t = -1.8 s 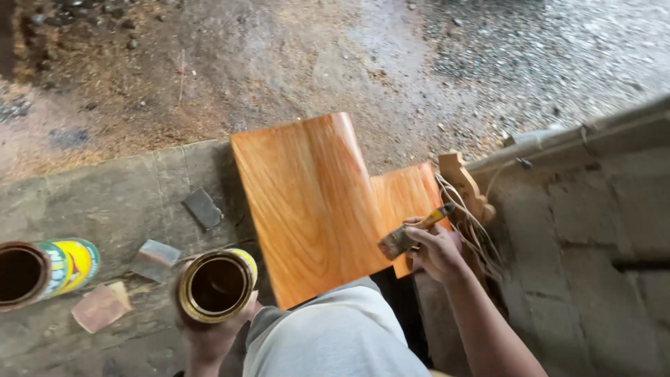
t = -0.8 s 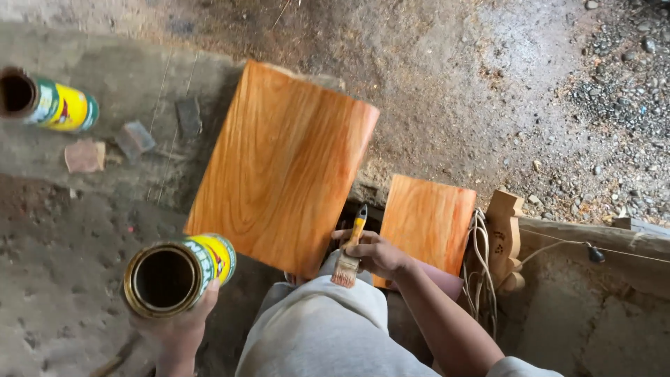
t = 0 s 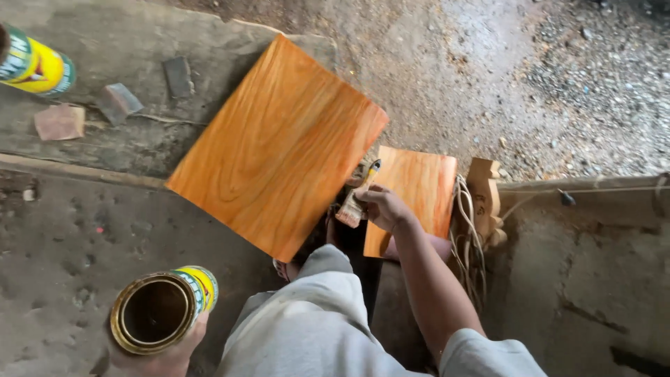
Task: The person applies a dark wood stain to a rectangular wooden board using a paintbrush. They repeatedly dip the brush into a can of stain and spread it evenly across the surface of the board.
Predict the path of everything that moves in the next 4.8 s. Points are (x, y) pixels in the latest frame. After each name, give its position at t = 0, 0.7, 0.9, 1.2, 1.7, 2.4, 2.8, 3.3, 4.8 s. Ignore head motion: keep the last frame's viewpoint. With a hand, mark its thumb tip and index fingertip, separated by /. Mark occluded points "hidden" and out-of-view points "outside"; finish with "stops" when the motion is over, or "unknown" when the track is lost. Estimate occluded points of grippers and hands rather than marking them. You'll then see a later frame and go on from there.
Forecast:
green and yellow can with gold rim: (165, 307) (295, 249) (337, 232) (358, 217) (328, 210) (100, 57) (99, 44) stops
green and yellow can with red-stained rim: (31, 63) (31, 63) (31, 63) (31, 63) (31, 63) (31, 63) (31, 63) (31, 63) (288, 211)
paintbrush with yellow and black handle: (359, 195) (438, 191) (466, 168) (492, 146) (475, 139) (517, 164) (484, 168) (480, 175) (346, 185)
left hand: (211, 309)/(137, 294) (327, 265)/(266, 226) (362, 251)/(315, 208) (377, 238)/(337, 194) (357, 222)/(300, 189) (135, 59)/(44, 58) (132, 70)/(59, 69) (75, 82)/(19, 101) (319, 226)/(261, 189)
right hand: (357, 191)/(357, 191) (427, 193)/(422, 188) (456, 170)/(449, 163) (473, 158)/(471, 139) (459, 152)/(455, 134) (510, 168)/(505, 171) (477, 170)/(475, 162) (475, 177)/(469, 177) (334, 201)/(333, 184)

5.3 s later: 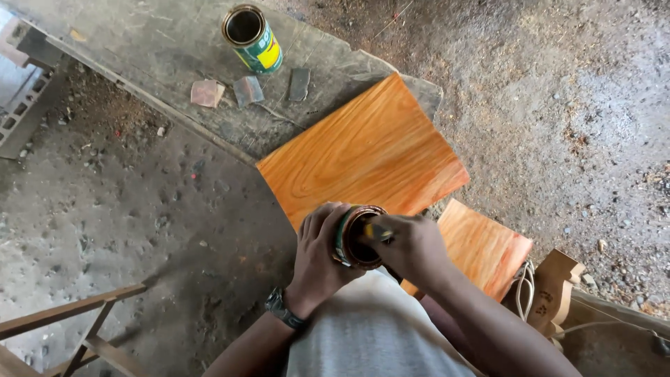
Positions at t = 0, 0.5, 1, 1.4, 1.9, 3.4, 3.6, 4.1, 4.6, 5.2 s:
green and yellow can with red-stained rim: (358, 237) (364, 234) (364, 233) (352, 230) (354, 224) (342, 216) (345, 217) (345, 217) (356, 219) (382, 239)
paintbrush with yellow and black handle: (374, 231) (438, 214) (478, 216) (491, 203) (447, 207) (442, 198) (435, 199) (469, 205) (467, 212) (423, 242)
left hand: (368, 262)/(351, 205) (370, 259)/(351, 201) (365, 256)/(359, 206) (364, 256)/(342, 203) (365, 251)/(344, 196) (356, 243)/(333, 190) (359, 243)/(336, 190) (360, 240)/(337, 190) (369, 245)/(350, 192) (382, 263)/(377, 210)
right hand: (374, 236)/(375, 230) (440, 213)/(435, 207) (475, 216)/(471, 203) (478, 203)/(483, 191) (438, 205)/(432, 196) (447, 199)/(441, 184) (439, 199)/(437, 184) (460, 209)/(469, 193) (458, 214)/(463, 205) (402, 243)/(412, 227)

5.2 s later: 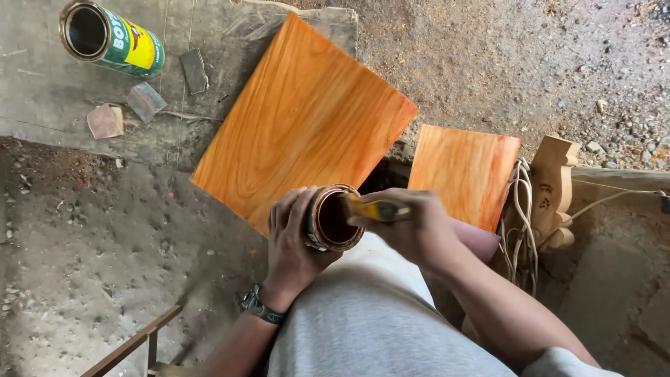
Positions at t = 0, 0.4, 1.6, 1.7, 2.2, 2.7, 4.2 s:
green and yellow can with red-stained rim: (334, 218) (336, 221) (323, 225) (320, 223) (312, 222) (309, 220) (306, 211)
paintbrush with yellow and black handle: (372, 209) (364, 211) (433, 163) (414, 174) (418, 165) (407, 176) (426, 146)
left hand: (345, 239)/(315, 191) (346, 245)/(317, 192) (336, 248)/(302, 200) (333, 248)/(298, 200) (330, 244)/(292, 197) (329, 243)/(289, 198) (331, 227)/(284, 187)
right hand: (351, 219)/(355, 198) (350, 221)/(353, 209) (419, 167)/(423, 156) (405, 178)/(407, 164) (407, 168)/(411, 156) (394, 175)/(399, 164) (423, 153)/(425, 137)

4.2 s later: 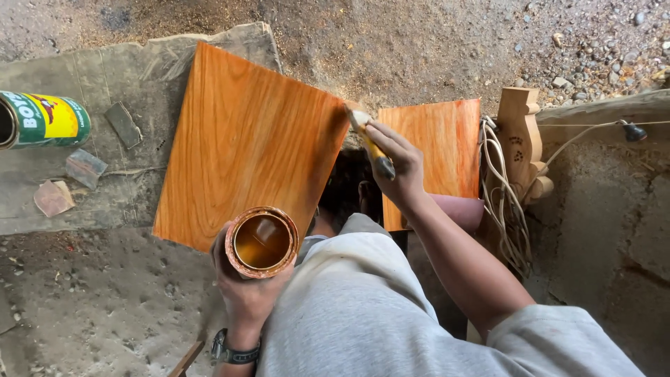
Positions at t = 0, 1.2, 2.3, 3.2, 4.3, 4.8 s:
green and yellow can with red-stained rim: (262, 242) (259, 239) (260, 242) (269, 248) (311, 245) (316, 244)
paintbrush with yellow and black handle: (370, 142) (331, 130) (323, 195) (371, 160) (407, 202) (325, 241)
left hand: (294, 249)/(231, 226) (294, 247)/(230, 222) (296, 247)/(231, 226) (298, 255)/(239, 232) (329, 262)/(280, 226) (336, 265)/(296, 220)
right hand: (370, 150)/(365, 134) (334, 139)/(324, 120) (328, 203)/(314, 186) (364, 162)/(364, 154) (393, 210)/(394, 199) (322, 245)/(326, 238)

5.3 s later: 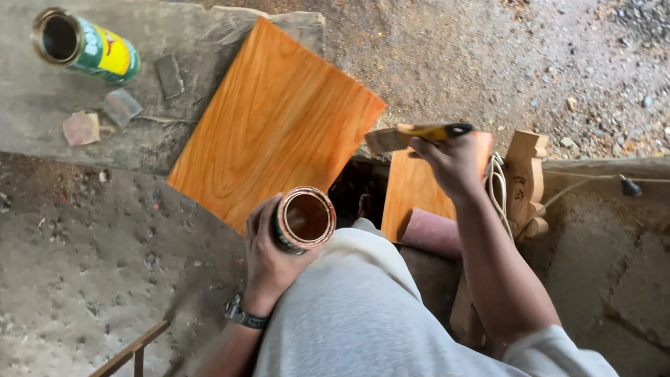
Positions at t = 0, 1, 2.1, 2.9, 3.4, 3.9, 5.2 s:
green and yellow can with red-stained rim: (304, 220) (296, 220) (293, 220) (299, 219) (297, 217) (287, 221) (265, 214)
paintbrush with yellow and black handle: (418, 135) (370, 155) (373, 166) (390, 141) (365, 176) (354, 186) (395, 134)
left hand: (322, 243)/(283, 195) (310, 245)/(275, 196) (309, 242)/(268, 197) (318, 241)/(275, 197) (319, 240)/(271, 198) (311, 239)/(259, 203) (290, 225)/(244, 197)
right hand: (411, 141)/(414, 130) (361, 151)/(362, 151) (375, 170)/(376, 164) (387, 146)/(393, 144) (363, 181)/(362, 176) (360, 193)/(355, 183) (389, 135)/(391, 133)

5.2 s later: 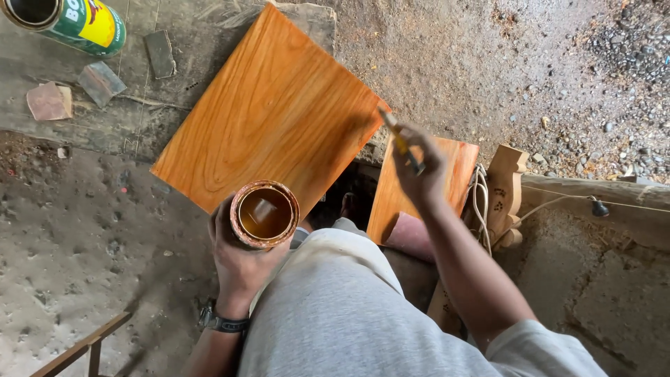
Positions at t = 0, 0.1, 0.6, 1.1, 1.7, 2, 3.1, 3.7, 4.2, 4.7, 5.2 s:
green and yellow can with red-stained rim: (264, 215) (263, 214) (267, 218) (274, 223) (273, 227) (277, 226) (284, 226) (218, 234) (52, 204) (15, 218) (56, 236)
paintbrush with yellow and black handle: (400, 141) (372, 173) (395, 166) (352, 218) (398, 153) (410, 145) (442, 185) (305, 245) (214, 281) (114, 290) (91, 259)
left hand: (288, 228)/(243, 197) (289, 228)/(242, 196) (292, 231)/(247, 201) (297, 237)/(253, 205) (297, 244)/(252, 210) (298, 240)/(256, 208) (308, 248)/(255, 209) (242, 241)/(199, 212) (93, 212)/outside (79, 230)/outside (109, 260)/(20, 213)
right hand: (393, 142)/(396, 140) (368, 175)/(370, 176) (387, 169)/(394, 166) (351, 220)/(352, 214) (393, 155)/(398, 154) (402, 147)/(409, 145) (450, 178)/(444, 184) (290, 251)/(304, 231) (199, 292)/(222, 271) (108, 311)/(119, 281) (77, 265)/(70, 235)

